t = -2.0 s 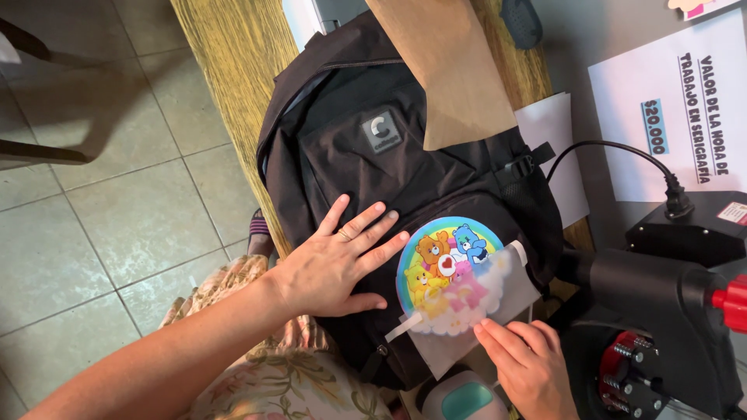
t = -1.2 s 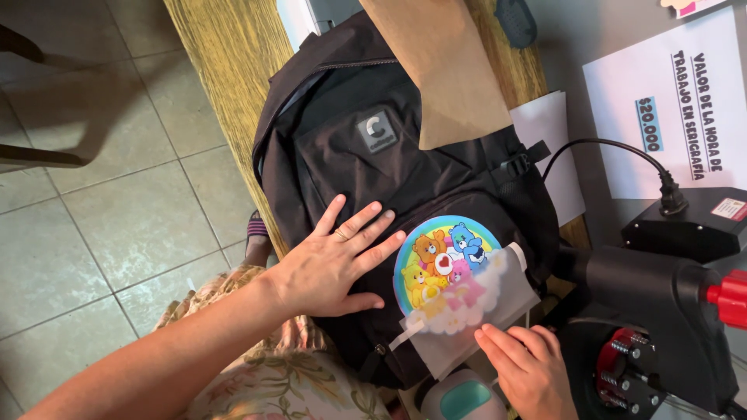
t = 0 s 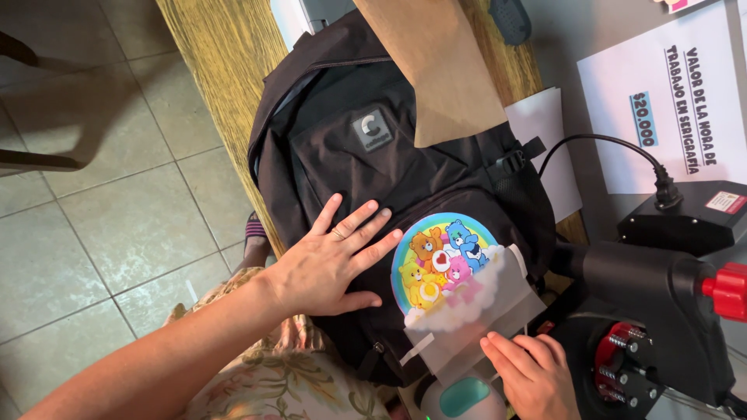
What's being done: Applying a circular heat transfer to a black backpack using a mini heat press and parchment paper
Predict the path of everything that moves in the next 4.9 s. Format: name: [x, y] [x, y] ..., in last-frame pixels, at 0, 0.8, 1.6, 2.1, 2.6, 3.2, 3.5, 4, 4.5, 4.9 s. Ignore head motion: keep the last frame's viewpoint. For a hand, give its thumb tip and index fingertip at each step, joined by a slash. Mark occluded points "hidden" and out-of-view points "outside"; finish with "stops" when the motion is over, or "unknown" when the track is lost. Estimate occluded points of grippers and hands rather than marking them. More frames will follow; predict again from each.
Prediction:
translucent transfer film: [475, 318] [480, 324] [483, 331] [487, 334] [491, 333] [497, 330] stops
left hand: [380, 304]/[399, 233] [379, 305]/[399, 233] [379, 305]/[399, 234] [379, 305]/[399, 234] [379, 305]/[405, 246] [374, 301]/[411, 260] [384, 382]/[409, 339] [384, 372]/[407, 343] [402, 390]/[420, 322] [399, 395]/[411, 335]
right hand: [510, 353]/[485, 343] [516, 361]/[489, 349] [523, 375]/[496, 358] [526, 381]/[501, 364] [530, 387]/[505, 368] [539, 383]/[514, 369] stops

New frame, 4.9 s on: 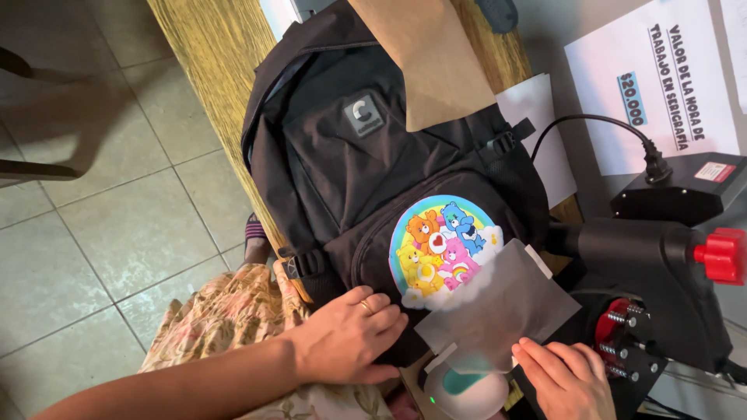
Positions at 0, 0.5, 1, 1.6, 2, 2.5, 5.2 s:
translucent transfer film: [497, 310] [496, 309] [496, 310] [498, 311] [499, 315] [502, 320] outside
left hand: [399, 374]/[408, 315] [406, 370]/[416, 305] [395, 365]/[398, 302] [395, 363]/[402, 301] [396, 363]/[403, 300] [398, 363]/[405, 299] outside
right hand: [540, 362]/[516, 350] [538, 361]/[515, 349] [539, 361]/[515, 349] [540, 365]/[519, 355] [541, 369]/[520, 360] [552, 379]/[522, 365] [482, 387]/outside

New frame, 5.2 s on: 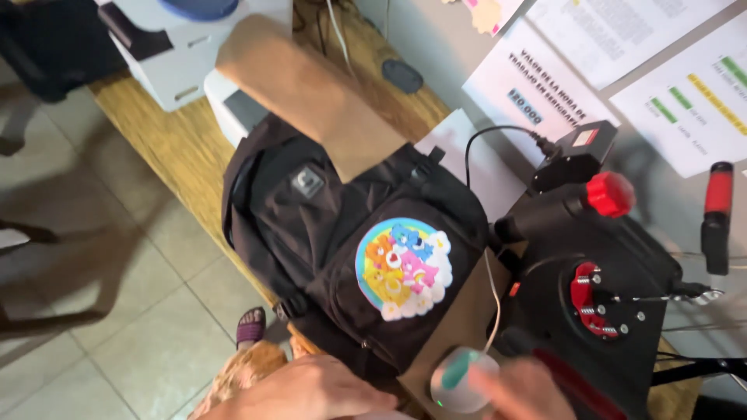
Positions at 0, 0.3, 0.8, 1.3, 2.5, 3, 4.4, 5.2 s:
translucent transfer film: [388, 414] [345, 378] [314, 369] [309, 366] [282, 351] [282, 354] [331, 297] [411, 263]
left hand: outside/[392, 400] [287, 400]/[313, 380] [252, 389]/[280, 369] [244, 391]/[272, 373] [213, 377]/[253, 359] [218, 378]/[251, 361] [315, 267]/[326, 246] [380, 233]/[387, 189]
right hand: [463, 367]/[492, 410] [432, 333]/[426, 293] [444, 294]/[445, 257] [377, 318]/[378, 266] [359, 328]/[364, 282] [362, 315]/[367, 277] [522, 361]/[530, 344] [460, 394]/[465, 361]

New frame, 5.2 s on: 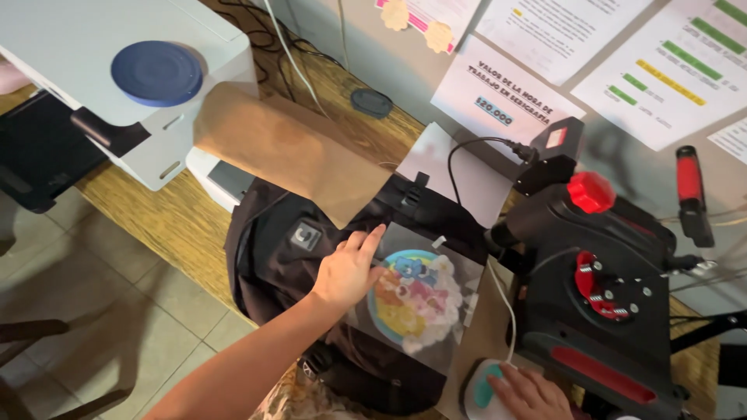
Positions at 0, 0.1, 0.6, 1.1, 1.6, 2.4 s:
brown parchment paper: [292, 152] [292, 152] [286, 142] [317, 207] [341, 213] [368, 248]
white and teal mini heat press: [493, 391] [490, 390] [517, 383] [573, 336] [571, 327] [403, 294]
left hand: [381, 267]/[379, 225] [365, 247]/[371, 215] [293, 168]/[302, 161] [398, 260]/[411, 230] [452, 273]/[455, 256] [364, 348]/[363, 314]
right hand: [490, 407]/[488, 373] [490, 402]/[487, 373] [545, 391]/[535, 375] [576, 344]/[605, 317] [574, 330]/[606, 311] [403, 300]/[410, 269]

